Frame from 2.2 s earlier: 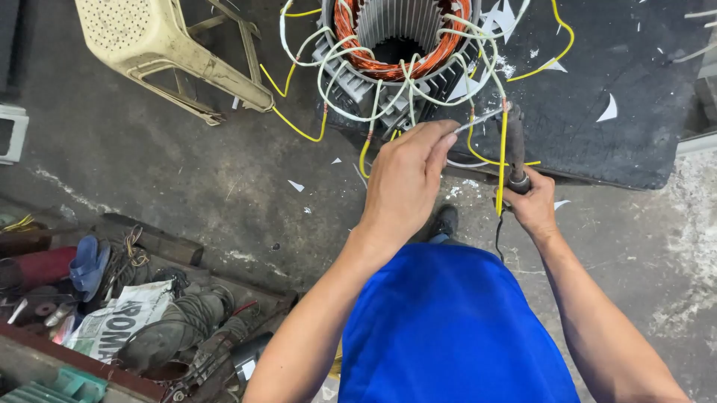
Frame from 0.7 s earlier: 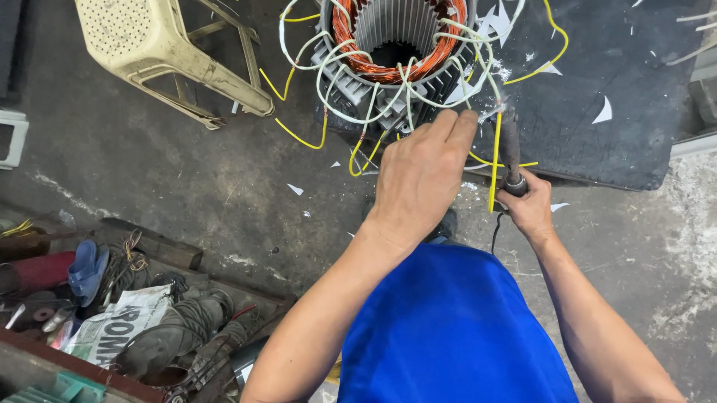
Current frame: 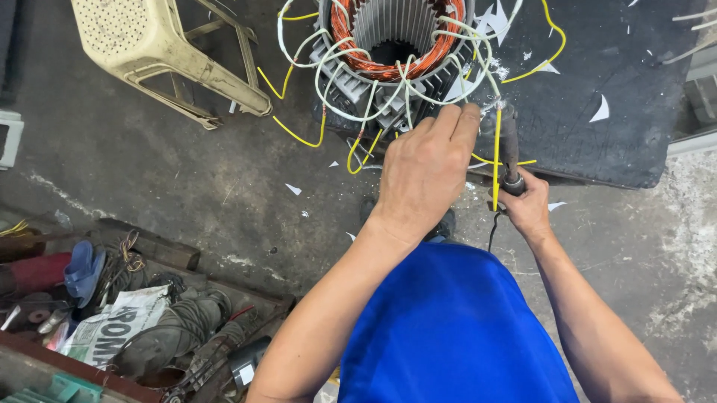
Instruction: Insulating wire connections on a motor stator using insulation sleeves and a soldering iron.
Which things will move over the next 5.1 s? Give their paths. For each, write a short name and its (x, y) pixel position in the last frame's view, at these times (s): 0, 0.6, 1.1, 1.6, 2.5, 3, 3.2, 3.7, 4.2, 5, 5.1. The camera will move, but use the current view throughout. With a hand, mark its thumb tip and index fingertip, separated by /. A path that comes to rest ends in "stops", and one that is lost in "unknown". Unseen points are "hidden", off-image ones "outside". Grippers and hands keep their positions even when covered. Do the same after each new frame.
soldering iron: (511, 154) (510, 156) (511, 155) (511, 156) (512, 156) (513, 157) (513, 156) (513, 156) (513, 157) (525, 159) (533, 157)
silver solder stick: (484, 114) (480, 113) (485, 108) (489, 108) (481, 108) (483, 109) (482, 116) (485, 114) (474, 120) (473, 191) (471, 173)
yellow lead wire: (496, 162) (496, 162) (496, 162) (496, 162) (496, 162) (496, 162) (496, 162) (496, 162) (496, 162) (486, 170) (484, 172)
left hand: (454, 131)/(472, 109) (449, 129)/(466, 109) (456, 128)/(474, 106) (461, 129)/(474, 106) (452, 127)/(467, 108) (455, 130)/(468, 110) (453, 139)/(468, 118) (462, 139)/(473, 121) (453, 139)/(462, 123) (487, 190)/(488, 188) (480, 182)/(481, 183)

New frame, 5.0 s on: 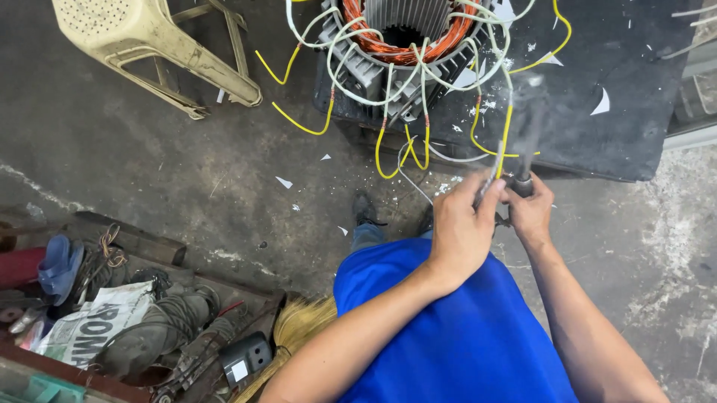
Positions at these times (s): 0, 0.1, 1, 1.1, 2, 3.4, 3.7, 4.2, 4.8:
soldering iron: (528, 152) (536, 150) (595, 168) (598, 172) (550, 176) (560, 193) (595, 187) (537, 179) (494, 156)
silver solder stick: (487, 181) (485, 163) (465, 140) (456, 132) (435, 157) (456, 189) (452, 187) (454, 194) (461, 206)
yellow lead wire: (501, 160) (498, 162) (520, 148) (520, 148) (477, 193) (475, 181) (478, 175) (529, 127) (529, 127)
yellow lead wire: (484, 150) (484, 150) (484, 150) (484, 150) (458, 220) (448, 208) (438, 164) (453, 223) (457, 224)
left hand: (503, 180)/(503, 179) (495, 172)/(495, 173) (468, 153)/(473, 149) (463, 143)/(469, 134) (452, 159)/(457, 153) (435, 190)/(440, 182) (420, 176)/(429, 163) (454, 203)/(454, 188) (451, 211)/(451, 183)
right hand: (500, 188)/(505, 189) (503, 187)/(509, 188) (540, 207)/(548, 211) (538, 211)/(544, 215) (498, 219)/(507, 217) (503, 233)/(512, 230) (524, 222)/(533, 222) (488, 223)/(497, 220) (469, 199)/(481, 193)

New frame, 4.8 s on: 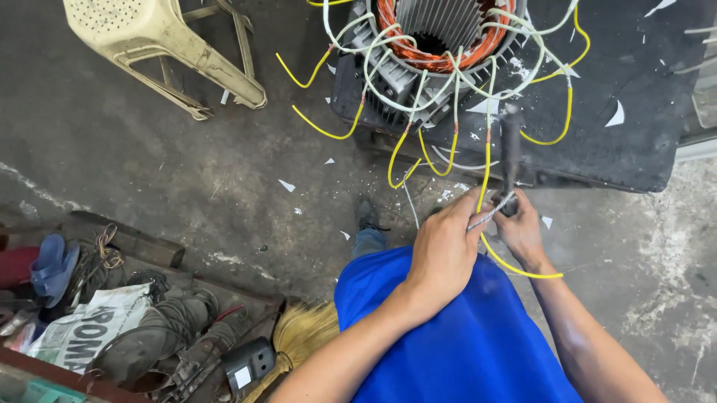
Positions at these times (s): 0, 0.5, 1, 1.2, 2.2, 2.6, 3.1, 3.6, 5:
soldering iron: (511, 163) (520, 166) (495, 178) (493, 174) (484, 164) (485, 165) (488, 163) stops
silver solder stick: (493, 212) (491, 210) (489, 205) (493, 207) (505, 208) (457, 188) (463, 137) (490, 129) (492, 126)
yellow lead wire: (481, 229) (475, 229) (474, 227) (479, 229) (490, 226) (501, 213) stops
left hand: (483, 216)/(482, 189) (481, 217)/(480, 189) (479, 213)/(480, 186) (484, 213)/(482, 187) (496, 217)/(493, 184) (473, 200)/(456, 188) (446, 146)/(454, 133) (472, 136)/(475, 129) (468, 137)/(477, 126)
right hand: (485, 205)/(496, 199) (494, 212)/(506, 207) (473, 214)/(474, 201) (476, 216)/(476, 198) (463, 198)/(468, 194) (456, 190)/(464, 185) (462, 189)/(473, 183) stops

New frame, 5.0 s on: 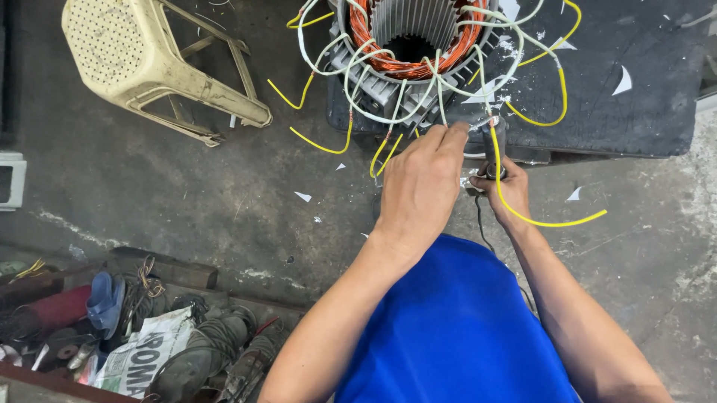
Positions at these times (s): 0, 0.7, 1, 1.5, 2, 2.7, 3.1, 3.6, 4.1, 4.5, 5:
left hand: (455, 141)/(463, 128) (454, 154)/(468, 137) (452, 146)/(466, 127) (453, 145)/(465, 124) (456, 157)/(465, 134) (455, 157)/(465, 135) (457, 156)/(467, 135) (453, 149)/(466, 128) (451, 141)/(465, 123) (458, 145)/(468, 126) (464, 145)/(472, 123)

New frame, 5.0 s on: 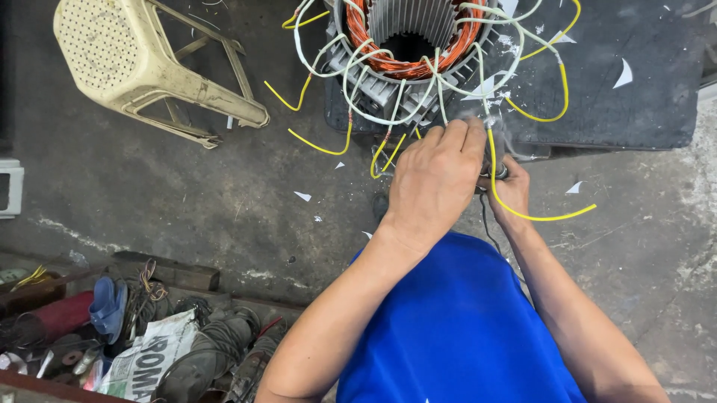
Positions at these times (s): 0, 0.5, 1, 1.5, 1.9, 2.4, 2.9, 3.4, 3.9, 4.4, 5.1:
soldering iron: (497, 151) (497, 151) (497, 151) (496, 151) (498, 153) (498, 152) (503, 149) (577, 168) (586, 174) (540, 179) (460, 168)
silver solder stick: (487, 122) hidden hidden hidden hidden (465, 141) (478, 195) (479, 170) (480, 179) (447, 177) (427, 226)
yellow lead wire: (503, 205) (503, 205) (503, 205) (503, 205) (503, 205) (503, 205) (483, 222) (476, 211) (481, 200) (515, 154) (515, 154)
yellow lead wire: hidden hidden hidden hidden hidden hidden (442, 172) (442, 172) (442, 172) (449, 162) (435, 208)
left hand: (465, 145)/(472, 123) (470, 141)/(475, 120) (467, 142)/(473, 123) (467, 149)/(470, 131) (471, 156)/(475, 135) (454, 153)/(457, 144) (492, 198)/(487, 203) (482, 181)/(470, 196) (486, 189)/(467, 200) (463, 180)/(461, 169) (422, 229)/(425, 214)
right hand: (472, 181)/(484, 171) (473, 180)/(485, 173) (472, 181)/(484, 172) (474, 179)/(485, 172) (472, 180)/(482, 167) (472, 184)/(481, 172) (481, 183)/(489, 175) (534, 198)/(547, 193) (537, 201)/(551, 198) (497, 212)/(508, 204) (445, 202)/(447, 189)

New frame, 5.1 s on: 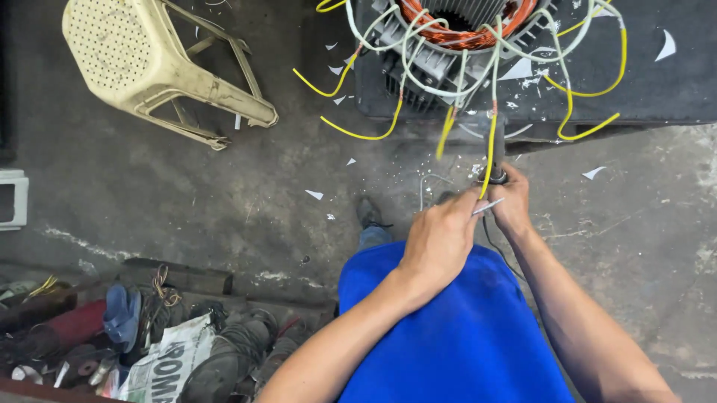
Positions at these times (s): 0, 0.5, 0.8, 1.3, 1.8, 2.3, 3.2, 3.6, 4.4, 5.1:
silver solder stick: (487, 207) (485, 209) (441, 188) (475, 118) (487, 108) (487, 104) stops
left hand: (484, 211)/(483, 196) (485, 202)/(483, 188) (461, 193)/(442, 178) (460, 128)/(463, 121) (473, 118)/(474, 111) (474, 115)/(473, 106) (471, 123)/(480, 107) (471, 116)/(479, 100) (473, 114)/(481, 98) (475, 124)/(481, 109)
right hand: (481, 189)/(483, 175) (475, 181)/(479, 171) (466, 179)/(475, 167) (469, 176)/(482, 165) (473, 174)/(485, 164) stops

